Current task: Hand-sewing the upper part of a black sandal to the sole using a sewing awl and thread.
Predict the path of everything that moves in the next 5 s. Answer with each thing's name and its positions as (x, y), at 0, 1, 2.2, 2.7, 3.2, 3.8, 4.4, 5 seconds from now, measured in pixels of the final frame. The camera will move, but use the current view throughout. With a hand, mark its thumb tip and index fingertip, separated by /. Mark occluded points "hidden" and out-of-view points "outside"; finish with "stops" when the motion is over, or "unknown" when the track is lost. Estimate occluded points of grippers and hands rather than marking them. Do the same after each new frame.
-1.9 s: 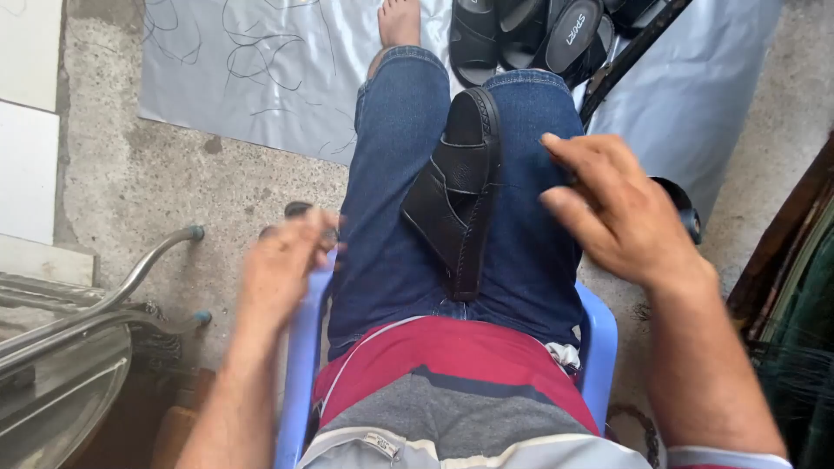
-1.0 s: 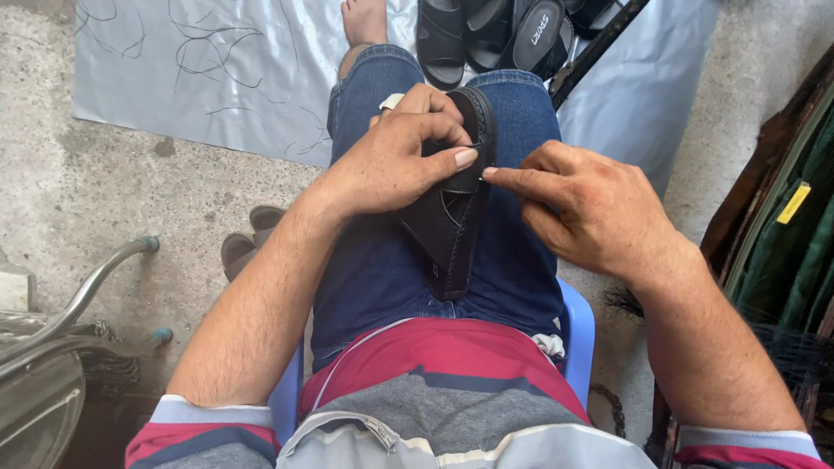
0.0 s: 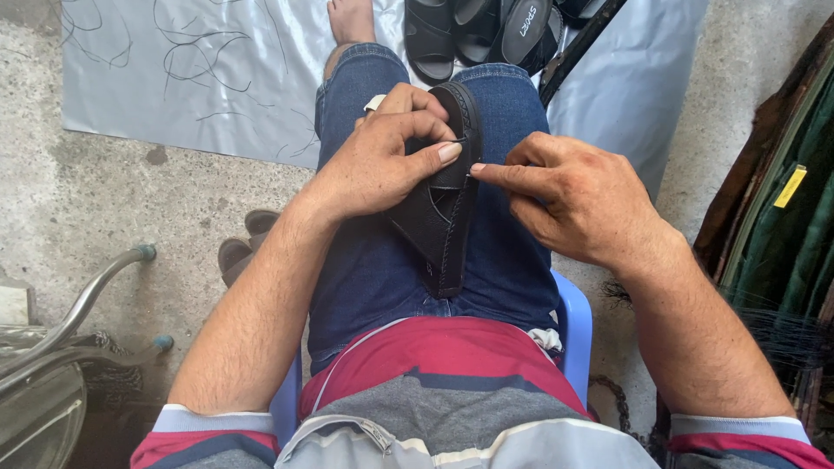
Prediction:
black cross-strap sandal: (444, 195) (444, 194) (455, 190) (449, 189) (450, 189) (456, 190) (450, 176) (447, 188)
sewing awl with brass collar: (472, 175) hidden (482, 174) (480, 172) hidden hidden (530, 182) (516, 170)
black sewing thread: hidden (441, 206) (436, 185) (438, 189) hidden hidden hidden hidden
left hand: (455, 151)/(455, 156) (465, 151)/(465, 154) (474, 238)/(479, 232) (446, 213)/(413, 193) (464, 206)/(434, 208) (473, 207)/(475, 162) (465, 208)/(478, 199) (453, 223)/(453, 205)
right hand: (517, 190)/(476, 169) (485, 178)/(483, 178) (494, 177)/(490, 174) (500, 171)/(491, 166) (487, 175)/(480, 168) (559, 186)/(512, 155) (497, 179)/(509, 184) unknown

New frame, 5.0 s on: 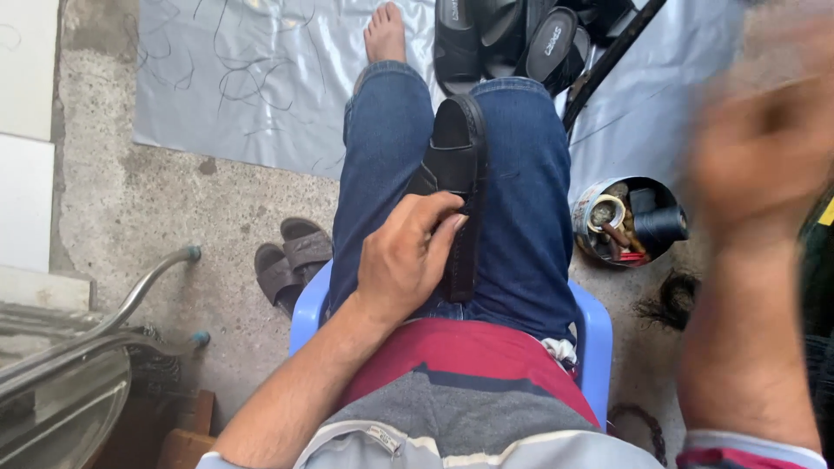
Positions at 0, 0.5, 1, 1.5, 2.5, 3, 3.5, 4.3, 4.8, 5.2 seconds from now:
black cross-strap sandal: (457, 186) (452, 189) (452, 189) (452, 189) (456, 188) (460, 183) (470, 184) (470, 182) (475, 182) (498, 188)
sewing awl with brass collar: (521, 168) (511, 159) (544, 172) (545, 173) (491, 176) (489, 172) hidden hidden (525, 159) (551, 132)
black sewing thread: hidden (454, 189) (457, 191) (428, 200) hidden hidden hidden hidden hidden hidden
left hand: (458, 217)/(458, 200) (436, 289)/(441, 294) (457, 221)/(438, 201) (456, 199)/(451, 180) (471, 210)/(454, 134) (476, 198)/(464, 126) (489, 202)/(482, 123) (494, 202)/(484, 122) (425, 208)/(464, 162) (471, 161)/(502, 111)

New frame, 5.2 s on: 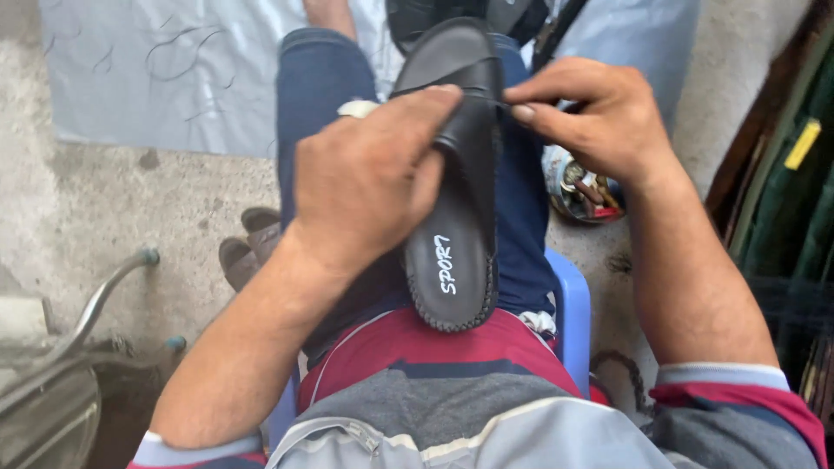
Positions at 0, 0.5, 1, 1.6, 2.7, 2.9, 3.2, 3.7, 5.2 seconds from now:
black cross-strap sandal: (459, 176) (466, 182) (465, 191) (459, 174) (446, 224) (446, 224) (446, 224) (437, 216) (418, 212)
black sewing thread: hidden hidden hidden hidden hidden (437, 210) (425, 210) (422, 182) hidden
left hand: (426, 148)/(454, 87) (437, 110)/(452, 76) (437, 118)/(459, 86) (416, 151)/(458, 100) (427, 290)/(434, 275) (430, 222)/(434, 207) (415, 223)/(399, 202) (422, 190)/(390, 178) (414, 196)/(382, 191)
right hand: (517, 111)/(512, 94) (517, 100)/(504, 89) (521, 113)/(508, 99) (525, 120)/(517, 103) (479, 166)/(471, 159) (477, 165)/(460, 157) (478, 159)/(459, 153) (467, 144)/(452, 142) (444, 159)/(435, 124)

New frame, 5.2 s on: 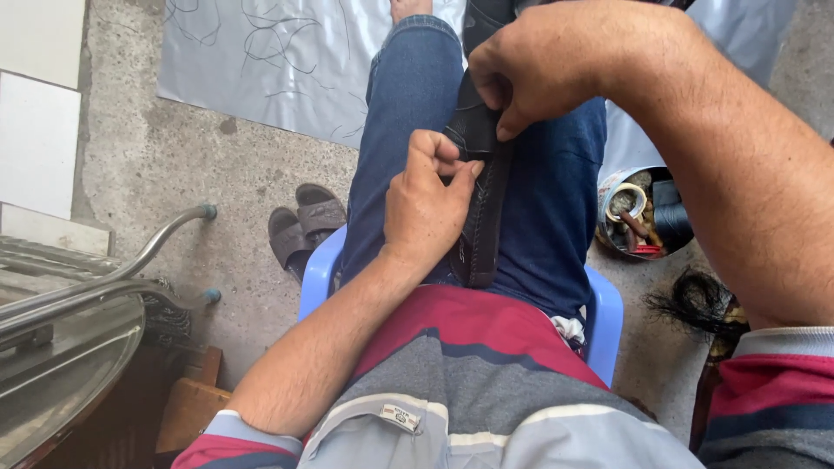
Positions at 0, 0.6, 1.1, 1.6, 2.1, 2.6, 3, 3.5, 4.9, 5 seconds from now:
black cross-strap sandal: (480, 176) (485, 171) (484, 161) (494, 158) (494, 148) (483, 154) (480, 161) stops
sewing awl with brass collar: hidden hidden hidden (611, 137) (536, 153) (550, 144) (561, 137) (562, 142) (611, 131) (596, 130)
black sewing thread: hidden hidden hidden (551, 127) (505, 152) (524, 165) (491, 149) (473, 175) (532, 142) (549, 144)
left hand: (475, 167)/(448, 157) (469, 169)/(450, 167) (478, 166)/(464, 139) (501, 136)/(508, 130) (485, 163)/(500, 160) (466, 178)/(465, 154) (465, 203)/(458, 215) (461, 197)/(453, 181) (255, 173)/(292, 178) (235, 182)/(235, 208)
right hand: (509, 136)/(507, 105) (518, 132)/(510, 116) (589, 124)/(538, 92) (554, 172)/(535, 82) (517, 163)/(525, 152) outside (523, 123)/(528, 120) (522, 124)/(524, 124) (565, 145)/(559, 95) (617, 127)/(615, 70)

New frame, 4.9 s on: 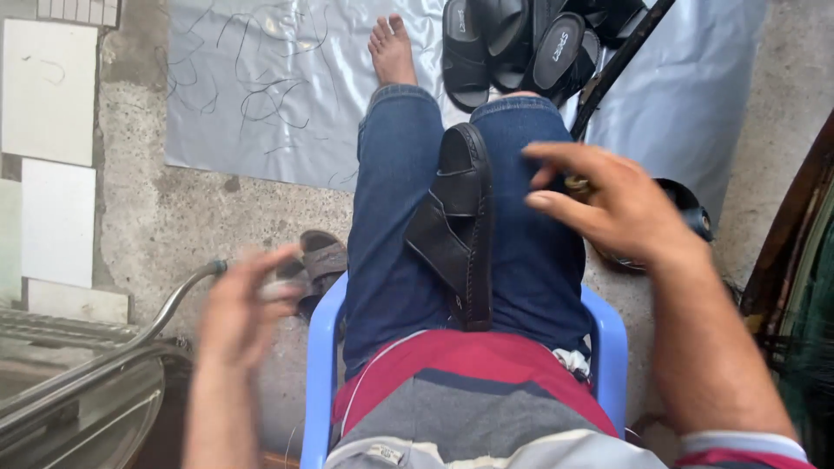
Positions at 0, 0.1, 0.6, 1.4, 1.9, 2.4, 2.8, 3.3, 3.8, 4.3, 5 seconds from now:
black cross-strap sandal: (457, 224) (457, 224) (468, 214) (470, 211) (470, 212) (474, 205) (467, 214) (467, 214) (473, 225) (477, 227) (477, 232)
sewing awl with brass collar: (576, 184) (562, 185) (493, 188) (493, 183) hidden hidden hidden hidden hidden hidden hidden
black sewing thread: (506, 198) (522, 197) hidden hidden hidden hidden (435, 228) hidden hidden hidden hidden
left hand: (253, 252)/(288, 248) (236, 258)/(239, 279) (471, 175)/(471, 165) (486, 167)/(476, 169) (488, 169)/(478, 171) (467, 211)/(457, 161) (415, 260)/(414, 244) (479, 241)/(481, 233) (465, 229)/(434, 216) (470, 224)/(440, 221) (485, 217)/(478, 168)
right hand: (535, 201)/(524, 154) (578, 184)/(571, 130) (529, 197)/(495, 181) (522, 192)/(504, 181) (517, 195)/(508, 189) (509, 190)/(524, 185) (509, 178)/(503, 184) (510, 179)/(503, 187) (498, 172)/(499, 185) (485, 175)/(489, 179) (546, 191)/(503, 169)

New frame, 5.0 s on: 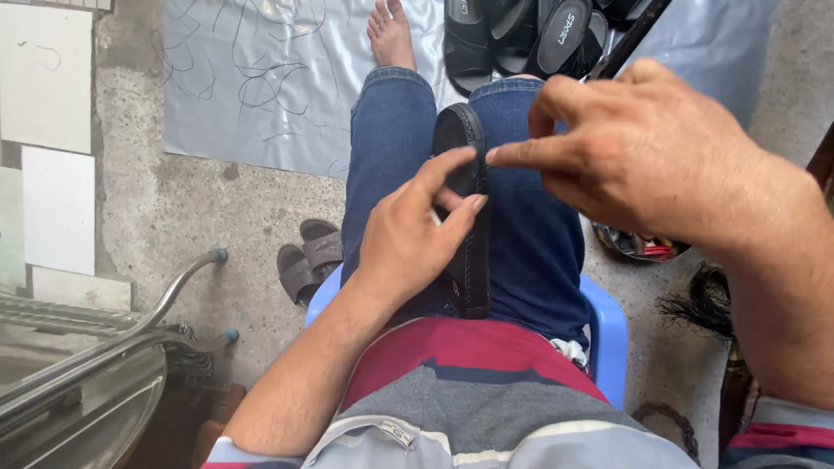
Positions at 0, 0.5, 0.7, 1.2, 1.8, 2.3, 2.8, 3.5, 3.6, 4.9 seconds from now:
black cross-strap sandal: (469, 219) (468, 215) (467, 213) (466, 193) (458, 205) (459, 205) (459, 205) (459, 205) (459, 205) (460, 195)
sewing awl with brass collar: hidden (590, 140) (546, 172) (539, 184) (587, 171) (588, 180) (560, 141) (547, 175) (545, 178) (494, 174)
black sewing thread: hidden hidden (480, 182) (487, 188) (447, 213) (449, 218) (458, 217) (429, 215) (429, 213) hidden
left hand: (478, 203)/(470, 152) (480, 166)/(478, 121) (478, 177)/(486, 133) (463, 206)/(478, 199) (448, 241)/(430, 214) (435, 248)/(421, 250) (412, 367)/(434, 390) (449, 224)/(449, 210) (451, 226)/(451, 206) (481, 206)/(463, 149)
right hand: (540, 177)/(496, 154) (526, 154)/(530, 94) (498, 174)/(495, 177) (507, 186)/(509, 178) (592, 149)/(567, 127) (536, 211)/(525, 165) (517, 145)/(518, 138) (497, 170)/(497, 168) (493, 171)/(495, 168) (535, 183)/(493, 167)

